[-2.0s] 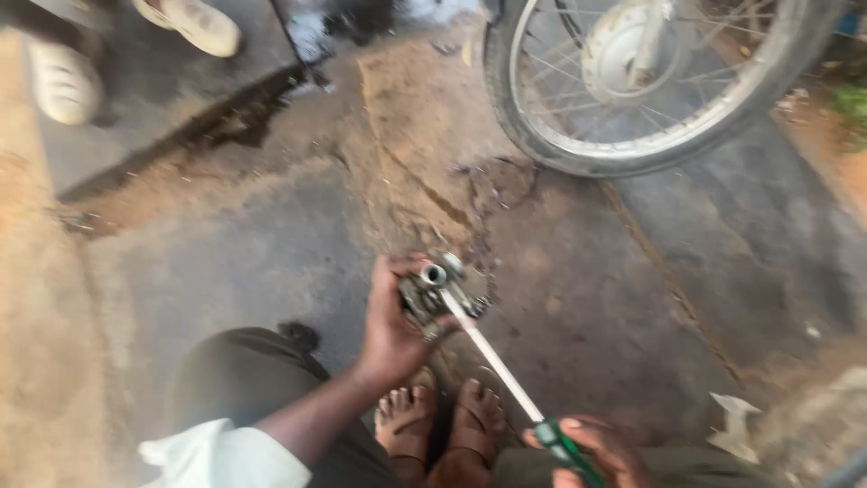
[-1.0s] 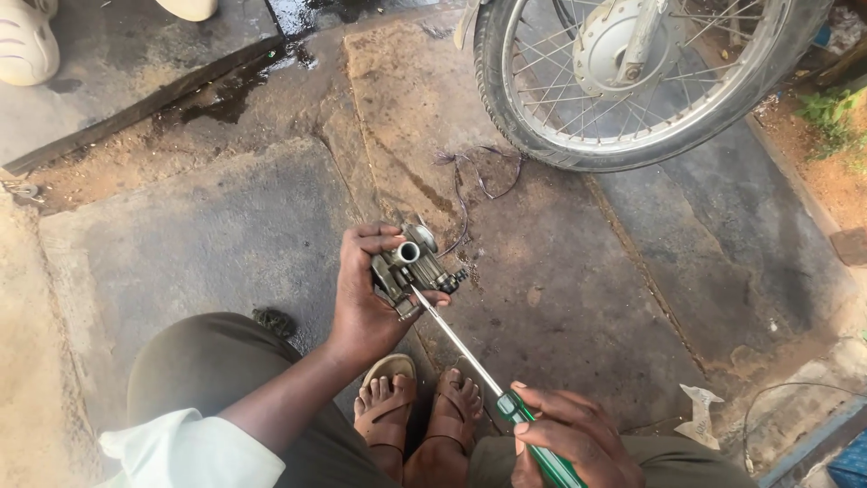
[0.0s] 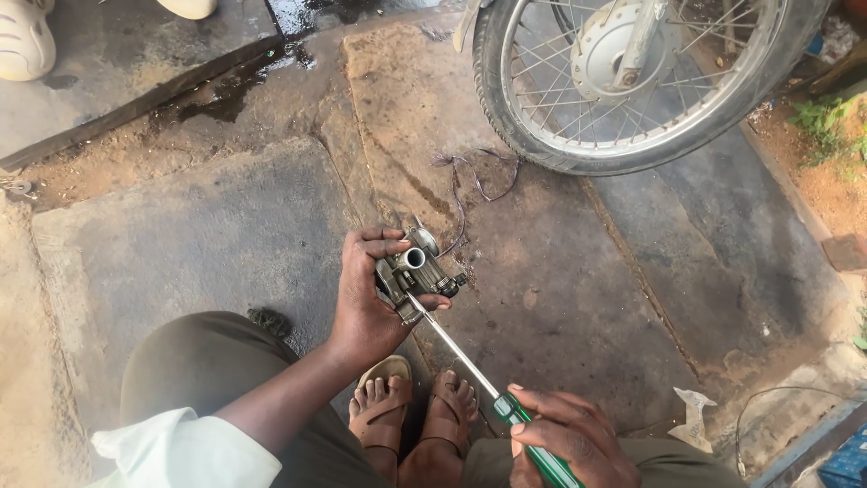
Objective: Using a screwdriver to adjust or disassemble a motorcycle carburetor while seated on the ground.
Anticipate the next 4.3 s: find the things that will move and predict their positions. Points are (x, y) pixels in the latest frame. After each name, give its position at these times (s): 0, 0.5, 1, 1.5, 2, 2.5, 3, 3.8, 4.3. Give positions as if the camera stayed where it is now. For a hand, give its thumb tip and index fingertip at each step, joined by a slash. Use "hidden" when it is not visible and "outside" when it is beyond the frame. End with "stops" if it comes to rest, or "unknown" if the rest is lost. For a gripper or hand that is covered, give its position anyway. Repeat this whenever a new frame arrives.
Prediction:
metal carburetor: (416, 274) (416, 271) (417, 273) (429, 275) (443, 297) (458, 297) (436, 308) (391, 230) (373, 235)
green-handled screwdriver: (499, 396) (497, 394) (504, 392) (522, 386) (533, 387) (547, 384) (516, 390) (467, 344) (452, 344)
left hand: (448, 303)/(401, 246) (450, 301)/(402, 244) (451, 306)/(407, 247) (461, 304)/(414, 245) (474, 330)/(435, 268) (475, 338)/(454, 280) (411, 261)/(434, 283) (343, 180)/(372, 192) (318, 187)/(356, 198)
right hand: (512, 438)/(523, 423) (513, 438)/(522, 424) (526, 435)/(551, 423) (543, 429)/(580, 415) (555, 425)/(595, 400) (574, 413)/(623, 397) (545, 412)/(584, 397) (485, 397)/(499, 356) (477, 396)/(471, 366)

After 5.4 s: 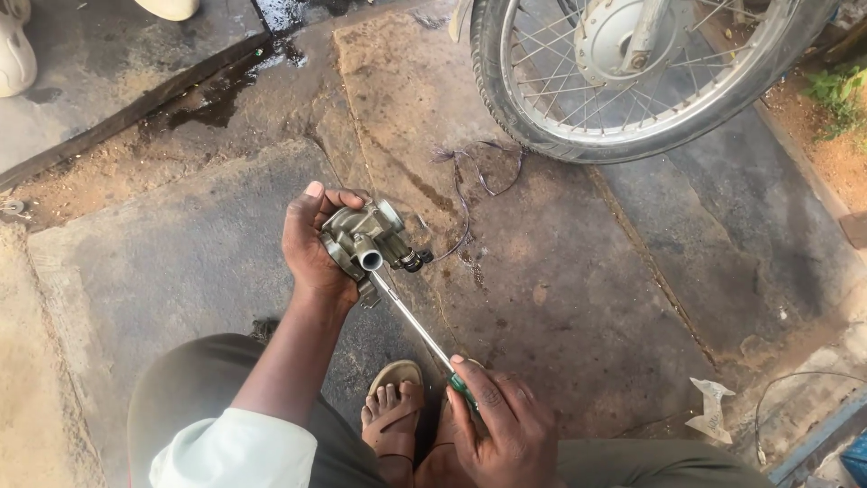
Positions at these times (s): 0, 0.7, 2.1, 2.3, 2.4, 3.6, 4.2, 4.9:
metal carburetor: (367, 244) (363, 244) (436, 289) (439, 290) (440, 293) (436, 292) (423, 263) (418, 246)
green-handled screwdriver: (438, 351) (489, 338) (561, 393) (544, 384) (527, 376) (518, 371) (521, 400) (493, 379)
left hand: (310, 190)/(350, 201) (308, 195)/(343, 200) (420, 226)/(435, 249) (422, 229)/(436, 252) (426, 231)/(439, 254) (421, 227)/(437, 254) (386, 210)/(413, 228) (362, 204)/(398, 211)
right hand: (454, 392)/(461, 357) (520, 390)/(526, 359) (563, 444)/(650, 447) (543, 436)/(610, 439) (511, 428)/(568, 426) (493, 410)/(549, 419) (529, 448)/(586, 450) (508, 428)/(535, 444)

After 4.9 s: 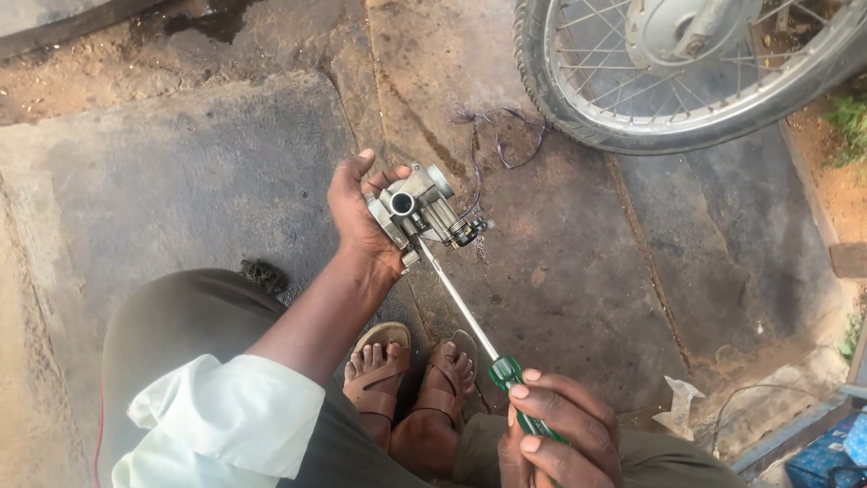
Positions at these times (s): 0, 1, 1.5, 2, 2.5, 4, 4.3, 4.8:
metal carburetor: (417, 210) (412, 205) (396, 208) (383, 202) (390, 208) (384, 199) (382, 200) (395, 200)
green-handled screwdriver: (493, 357) (480, 355) (491, 345) (457, 323) (465, 327) (479, 327) (478, 330) (463, 335)
left hand: (363, 155)/(400, 170) (353, 152)/(390, 158) (335, 145)/(380, 166) (311, 131)/(365, 155) (325, 136)/(374, 163) (322, 138)/(368, 157) (322, 143)/(365, 155) (339, 138)/(376, 156)
right hand: (503, 408)/(535, 427) (485, 410)/(506, 427) (503, 406)/(528, 424) (472, 385)/(498, 367) (486, 376)/(503, 347) (542, 361)/(500, 341) (543, 375)/(483, 336) (516, 381)/(452, 355)

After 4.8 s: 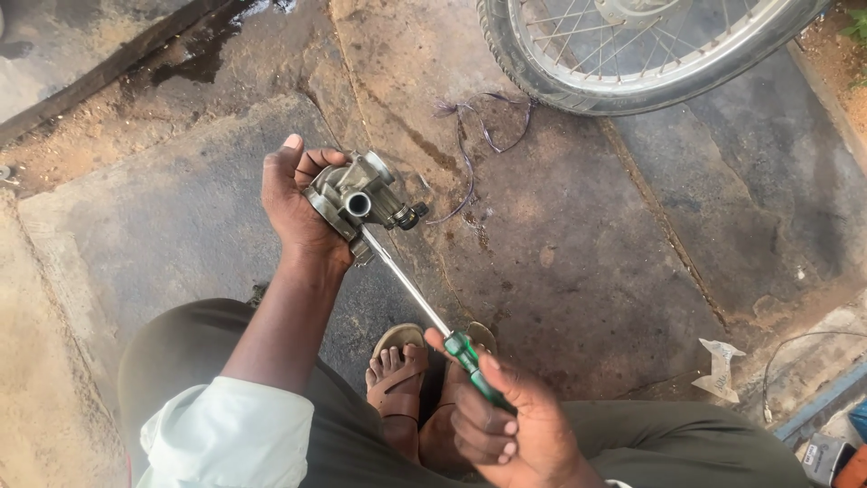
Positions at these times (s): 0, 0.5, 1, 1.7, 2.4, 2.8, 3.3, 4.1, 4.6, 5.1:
metal carburetor: (359, 197) (363, 198) (345, 196) (335, 194) (349, 202) (357, 203) stops
left hand: (291, 145)/(333, 156) (295, 140)/(327, 149) (278, 146)/(297, 142) (270, 151)/(321, 150) (280, 147)/(317, 142) (306, 145)/(332, 145) (297, 145)/(316, 141) (288, 137)/(323, 143) (294, 136)/(333, 148) (291, 134)/(332, 150)
right hand: (490, 361)/(429, 341) (472, 370)/(429, 344) (492, 362)/(430, 343) (478, 371)/(424, 345) (481, 373)/(431, 345) (482, 364)/(431, 342) (482, 366)/(431, 343) (487, 356)/(431, 337) (484, 351)/(427, 342) (484, 344)/(423, 333)

